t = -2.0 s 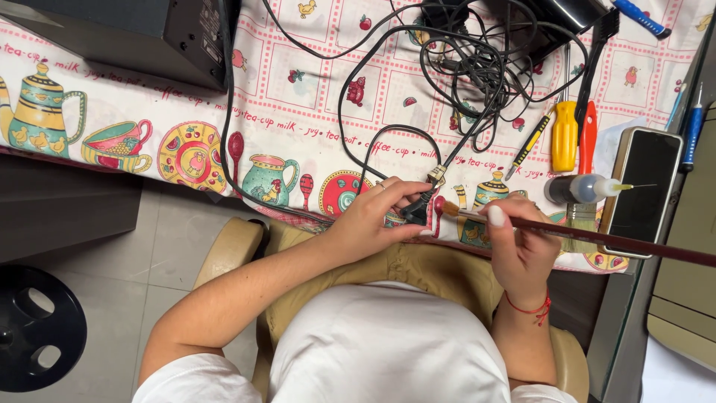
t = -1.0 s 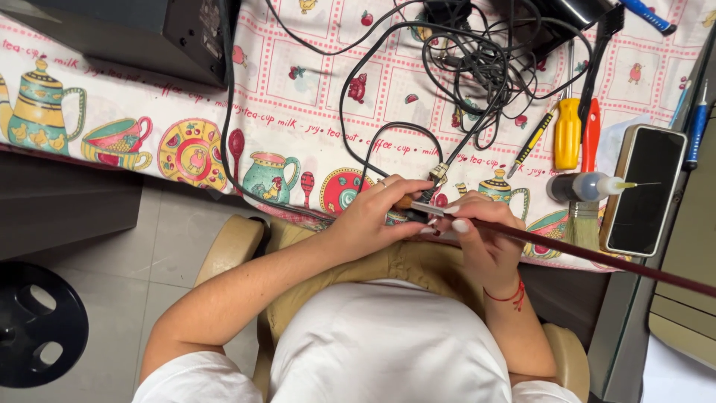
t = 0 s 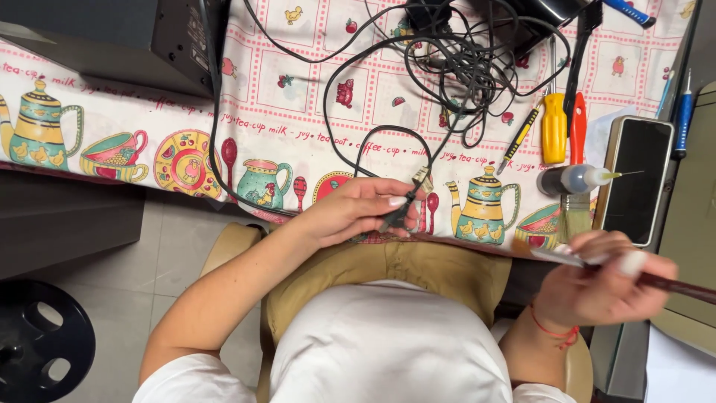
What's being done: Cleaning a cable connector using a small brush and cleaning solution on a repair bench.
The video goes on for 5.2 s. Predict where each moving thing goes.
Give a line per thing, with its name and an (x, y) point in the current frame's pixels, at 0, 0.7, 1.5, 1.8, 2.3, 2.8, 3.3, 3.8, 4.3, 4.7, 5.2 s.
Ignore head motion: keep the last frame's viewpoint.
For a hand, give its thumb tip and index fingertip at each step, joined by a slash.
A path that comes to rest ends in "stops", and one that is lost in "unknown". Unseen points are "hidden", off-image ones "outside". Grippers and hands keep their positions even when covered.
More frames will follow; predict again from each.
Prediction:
black power cable with plug: (396, 215) (383, 211) (378, 214) (374, 212) (369, 206) (389, 220) (389, 217) (389, 216) (387, 216) (386, 221) (379, 229)
long maroon-handled paintbrush: (643, 279) (668, 227) (590, 181) (583, 187) (600, 241) (569, 303) (562, 302) (560, 303) (609, 230) (636, 202) (621, 188)
needle-tip squeeze bottle: (573, 179) (573, 179) (577, 179) (585, 181) (586, 206) (482, 242) (477, 242) (478, 242) (523, 216) (569, 176) (559, 178)
left hand: (398, 204)/(423, 197) (391, 199)/(418, 191) (417, 243)/(398, 182) (413, 240)/(390, 180) (407, 222)/(381, 179) (390, 194)/(409, 186) (386, 191)/(398, 189) (386, 191)/(395, 190) (386, 195)/(403, 185) (390, 196)/(402, 209) (394, 198)/(387, 216)
right hand: (633, 257)/(623, 268) (637, 185)/(654, 185) (548, 164)/(598, 164) (558, 168)/(610, 161) (590, 208)/(619, 170) (458, 262)/(481, 223) (456, 248)/(475, 224) (458, 249)/(475, 225) (541, 224)/(542, 223) (559, 173)/(572, 199) (540, 176)/(567, 203)

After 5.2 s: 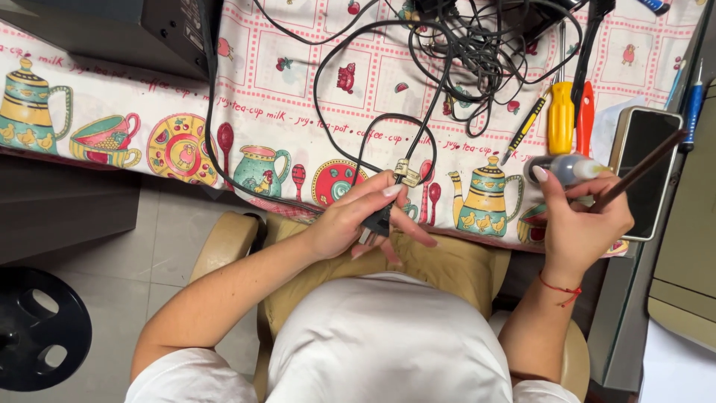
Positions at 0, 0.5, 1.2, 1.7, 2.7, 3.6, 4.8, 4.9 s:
long maroon-handled paintbrush: (626, 181) (646, 309) (517, 279) (541, 277) (542, 280) (543, 275) (532, 278) (548, 263)
left hand: (396, 188)/(387, 207) (402, 190)/(400, 215) (394, 182)/(408, 214) (392, 188)/(407, 213) (396, 191)/(412, 214) (393, 188)/(412, 204) (393, 186)/(414, 197) (395, 188)/(418, 196)
right hand: (543, 168)/(570, 196) (696, 320)/(629, 262) (418, 250)/(412, 247) (409, 245)/(407, 247) (409, 249)/(405, 248) (408, 246)/(405, 248) (403, 240)/(398, 241) (401, 241)/(401, 251)

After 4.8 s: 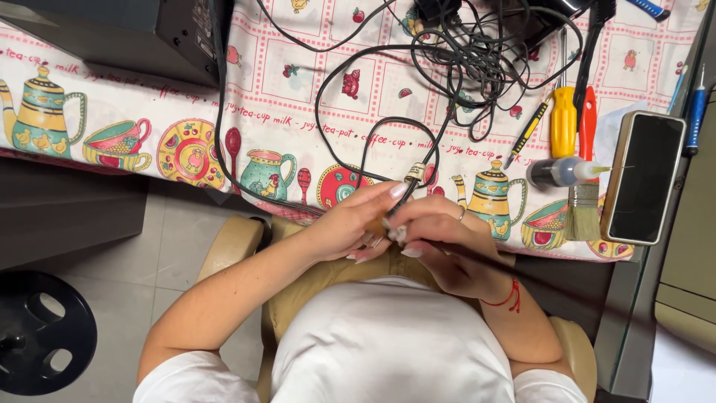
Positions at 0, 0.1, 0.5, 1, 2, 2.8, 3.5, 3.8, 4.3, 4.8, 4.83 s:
long maroon-handled paintbrush: (531, 280) (548, 265) (535, 288) (534, 288) (568, 260) (553, 268) (549, 289) (543, 289) (527, 301) (492, 319) (497, 310)
left hand: (395, 191)/(417, 201) (397, 193)/(420, 200) (395, 191)/(415, 200) (394, 189)/(418, 201) (398, 184)/(416, 214) (395, 187)/(412, 213) (395, 188)/(409, 214) (388, 176)/(415, 198) (356, 207)/(377, 202) stops
right hand: (405, 242)/(400, 243) (403, 243)/(403, 254) (407, 242)/(400, 246) (405, 245)/(400, 248) (481, 250)/(451, 252) (431, 246)/(442, 245) (431, 254)/(432, 250) (429, 254)/(435, 246) (443, 255)/(440, 244) (420, 283)/(408, 274) (430, 276)/(417, 265)

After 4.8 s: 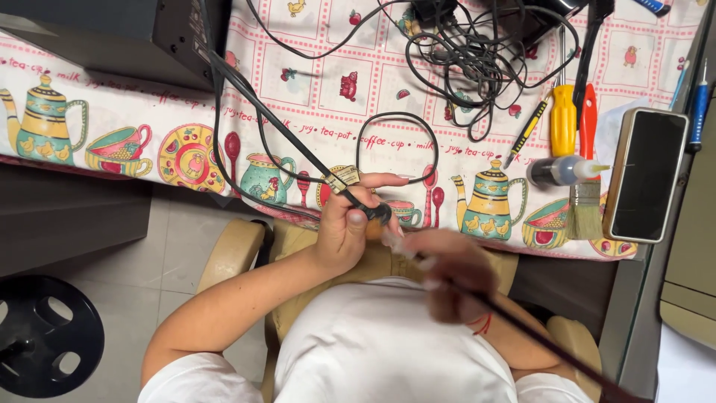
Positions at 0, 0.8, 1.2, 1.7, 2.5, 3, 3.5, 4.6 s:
black power cable with plug: (376, 213) (370, 209) (373, 212) (374, 215) (373, 210) (377, 215) (384, 221) (391, 244)
long maroon-handled paintbrush: (498, 311) (523, 306) (536, 305) (518, 314) (507, 308) (518, 297) (532, 306) (570, 253)
left hand: (355, 215)/(376, 207) (361, 227)/(374, 200) (392, 266)/(379, 207) (394, 272)/(376, 206) (399, 268)/(377, 205) (402, 264)/(378, 201) (413, 230)/(405, 199) (416, 270)/(438, 200)
right hand: (430, 278)/(417, 267) (425, 271)/(416, 259) (445, 269)/(427, 256) (429, 275)/(422, 269) (420, 269)/(414, 261) (464, 258)/(461, 244) (508, 285)/(491, 267) (505, 245)/(485, 253)

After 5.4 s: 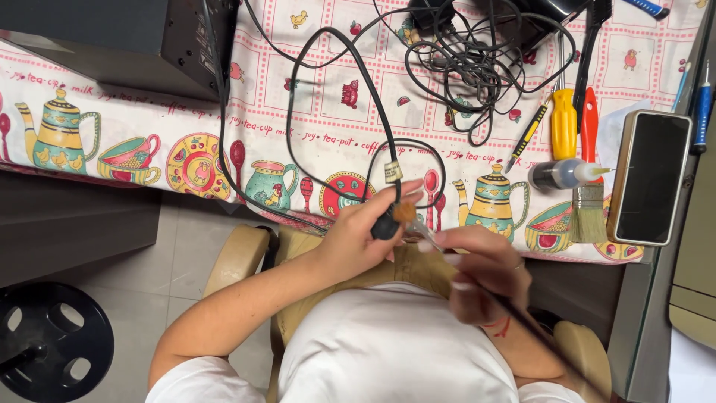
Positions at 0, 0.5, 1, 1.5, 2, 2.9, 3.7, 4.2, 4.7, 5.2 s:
black power cable with plug: (387, 223) (388, 217) (383, 215) (407, 221) (397, 222) (390, 220) (391, 219) (397, 226) (403, 229) (402, 230)
long maroon-handled paintbrush: (509, 308) (518, 299) (525, 293) (564, 278) (566, 278) (539, 291) (676, 239) (535, 295) (547, 272) (568, 259)
left hand: (404, 226)/(418, 177) (392, 217)/(403, 185) (411, 220)/(403, 161) (414, 251)/(430, 178) (405, 234)/(407, 201) (409, 231)/(400, 202) (414, 226)/(419, 217) (412, 233)/(426, 191) (418, 237)/(434, 186) (420, 240)/(434, 185)
right hand: (459, 282)/(448, 265) (410, 256)/(406, 258) (469, 253)/(464, 240) (529, 250)/(509, 241) (508, 248)/(488, 248) (438, 244)/(428, 245) (645, 202)/(650, 209) (479, 262)/(461, 246) (509, 239)/(480, 236) (506, 228)/(476, 231)

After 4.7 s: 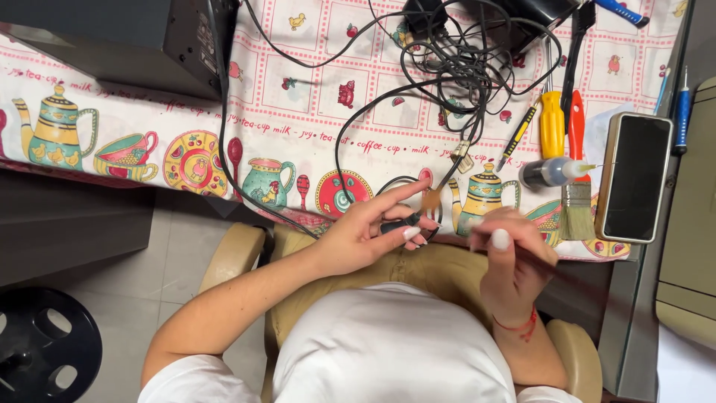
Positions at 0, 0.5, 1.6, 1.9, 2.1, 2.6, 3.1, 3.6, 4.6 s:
black power cable with plug: (398, 225) (397, 226) (395, 210) (394, 208) (396, 210) (405, 235) (397, 225) (397, 231) (398, 223)
long maroon-handled paintbrush: (537, 263) (557, 251) (506, 225) (505, 213) (501, 230) (528, 209) (488, 260) (467, 288) (576, 222)
needle-tip squeeze bottle: (552, 171) (552, 171) (552, 171) (552, 171) (552, 171) (552, 171) (552, 171) (552, 171) (558, 196)
left hand: (413, 232)/(429, 183) (415, 235)/(428, 182) (401, 220)/(399, 220) (401, 220)/(398, 220) (399, 220)/(400, 220) (419, 247)/(433, 204) (411, 231)/(416, 202) (420, 246)/(420, 251) (407, 225)/(430, 206)
right hand: (500, 232)/(473, 230) (498, 221)/(469, 226) (458, 181)/(454, 187) (450, 188)/(444, 197) (463, 185)/(456, 185) (508, 159)/(518, 168) (446, 209)/(468, 225) (439, 243)/(444, 257) (533, 206)/(588, 179)

